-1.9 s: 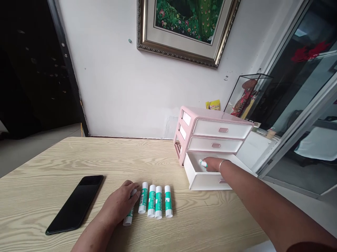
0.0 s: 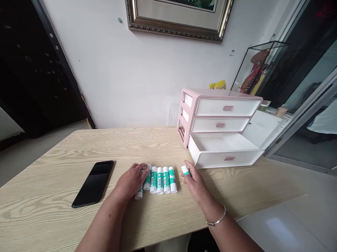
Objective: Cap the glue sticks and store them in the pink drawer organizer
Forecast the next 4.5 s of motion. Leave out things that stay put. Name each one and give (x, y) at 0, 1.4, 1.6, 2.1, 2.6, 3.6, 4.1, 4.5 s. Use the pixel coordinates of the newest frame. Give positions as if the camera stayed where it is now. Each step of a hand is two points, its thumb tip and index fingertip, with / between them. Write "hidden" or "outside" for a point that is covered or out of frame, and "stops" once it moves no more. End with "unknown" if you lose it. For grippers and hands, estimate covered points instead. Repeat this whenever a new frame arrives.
green and white glue stick: (186, 173) (183, 170) (182, 169) (189, 171) (190, 171) (176, 172) stops
right hand: (186, 171)/(184, 160) (184, 187)/(173, 172) (186, 187)/(175, 173) (183, 186)/(172, 188) (181, 186)/(168, 189) (169, 186)/(171, 169) (204, 169)/(206, 161) (207, 153)/(209, 149)

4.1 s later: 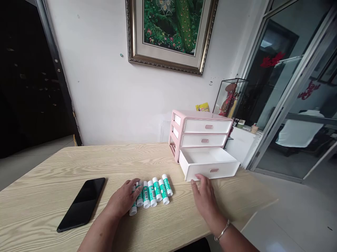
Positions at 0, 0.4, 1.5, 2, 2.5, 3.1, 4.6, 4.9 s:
white drawer with pink handle: (209, 163) (204, 159) (202, 154) stops
left hand: (140, 185)/(139, 181) (138, 182)/(138, 180) (123, 190)/(124, 193) (125, 210)/(126, 211) stops
right hand: (193, 181)/(194, 173) (195, 166)/(196, 162) (184, 195)/(181, 187) (180, 195)/(175, 194) (180, 197)/(175, 197) stops

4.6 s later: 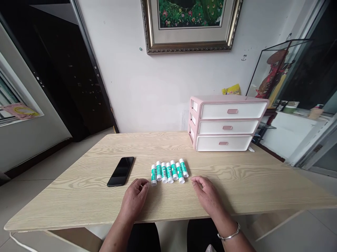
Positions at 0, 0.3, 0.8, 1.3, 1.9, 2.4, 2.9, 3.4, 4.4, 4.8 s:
green and white glue stick: (154, 174) (154, 174) (154, 173) (152, 174) (149, 172) (155, 185) (154, 185) (150, 179) (164, 190) (167, 201)
left hand: (148, 182)/(149, 184) (148, 182)/(149, 183) (155, 177)/(151, 174) (153, 177)/(150, 172) (150, 173)/(148, 177) (156, 188)/(158, 192) (157, 187)/(157, 189) (154, 180)/(152, 178) (166, 195)/(167, 186) (170, 205)/(172, 194)
right hand: (195, 181)/(191, 180) (195, 181)/(191, 180) (195, 181)/(191, 181) (194, 181)/(190, 181) (194, 182)/(190, 181) (193, 180)/(190, 180) (193, 177)/(191, 178) (199, 176)/(193, 170) (182, 178)/(176, 179) (173, 182)/(168, 186)

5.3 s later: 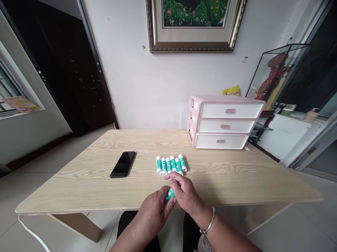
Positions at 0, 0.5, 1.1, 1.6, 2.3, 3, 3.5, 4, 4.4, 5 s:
green and white glue stick: (169, 195) (170, 198) (146, 170) (144, 162) (140, 165) stops
green and white glue stick: (159, 165) (159, 165) (159, 165) (159, 165) (159, 165) (159, 161) (155, 161) (156, 165) (163, 167) (171, 195)
left hand: (177, 200)/(176, 198) (178, 202)/(178, 207) (149, 169)/(148, 166) (143, 165)/(142, 159) (159, 164)/(158, 158) (159, 163)/(157, 163) (156, 161)/(156, 162) (160, 165)/(159, 164) (164, 172)/(164, 167) (181, 201)/(181, 198)
right hand: (172, 181)/(163, 178) (171, 185)/(162, 186) (199, 156)/(197, 155) (193, 158)/(194, 155) (193, 163)/(194, 161) (192, 165)/(192, 163) (193, 161)/(193, 161) (193, 160)/(193, 162) (189, 158)/(186, 161) (174, 184)/(166, 185)

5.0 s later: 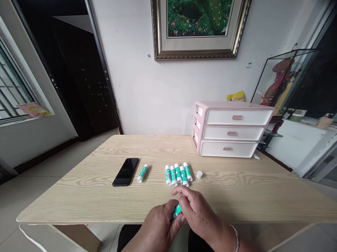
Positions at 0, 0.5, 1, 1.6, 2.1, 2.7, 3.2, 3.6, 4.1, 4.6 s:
green and white glue stick: (177, 211) (153, 192) (154, 170) (151, 172) (147, 174) stops
green and white glue stick: (168, 175) (168, 175) (168, 175) (168, 175) (168, 173) (174, 186) (180, 217) (172, 225) (156, 173) (157, 173)
white glue stick cap: hidden (214, 170) (210, 171) (207, 175) (205, 177) stops
white glue stick cap: hidden hidden hidden hidden hidden hidden hidden (220, 177) (212, 173) (210, 177)
left hand: (187, 217)/(187, 213) (158, 195)/(158, 198) (153, 174)/(154, 170) (160, 173)/(158, 170) (166, 175)/(164, 172) (172, 190)/(175, 191) (188, 220)/(191, 218) (171, 218)/(173, 230) (155, 176)/(155, 169) (158, 176)/(156, 173)
right hand: (180, 197)/(171, 197) (216, 164)/(211, 162) (209, 166)/(211, 164) (204, 172)/(204, 173) (210, 169)/(207, 171) (196, 174)/(190, 177) (182, 199)/(174, 200) (215, 170)/(208, 169) (212, 169)/(213, 167) (209, 172)/(209, 174)

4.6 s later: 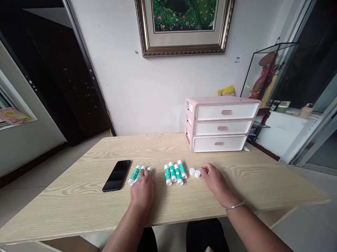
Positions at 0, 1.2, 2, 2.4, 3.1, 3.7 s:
green and white glue stick: (168, 175) (168, 182) (169, 227) (159, 200) (150, 176) (149, 179)
white glue stick cap: hidden hidden hidden (214, 166) (205, 169) (203, 171)
left hand: (151, 176)/(149, 174) (165, 191)/(165, 188) (180, 233)/(181, 231) unknown
right hand: (202, 168)/(202, 170) (194, 171)/(189, 173) (176, 208)/(166, 213) (218, 161)/(212, 159) (204, 167)/(204, 166) (208, 167)/(205, 167)

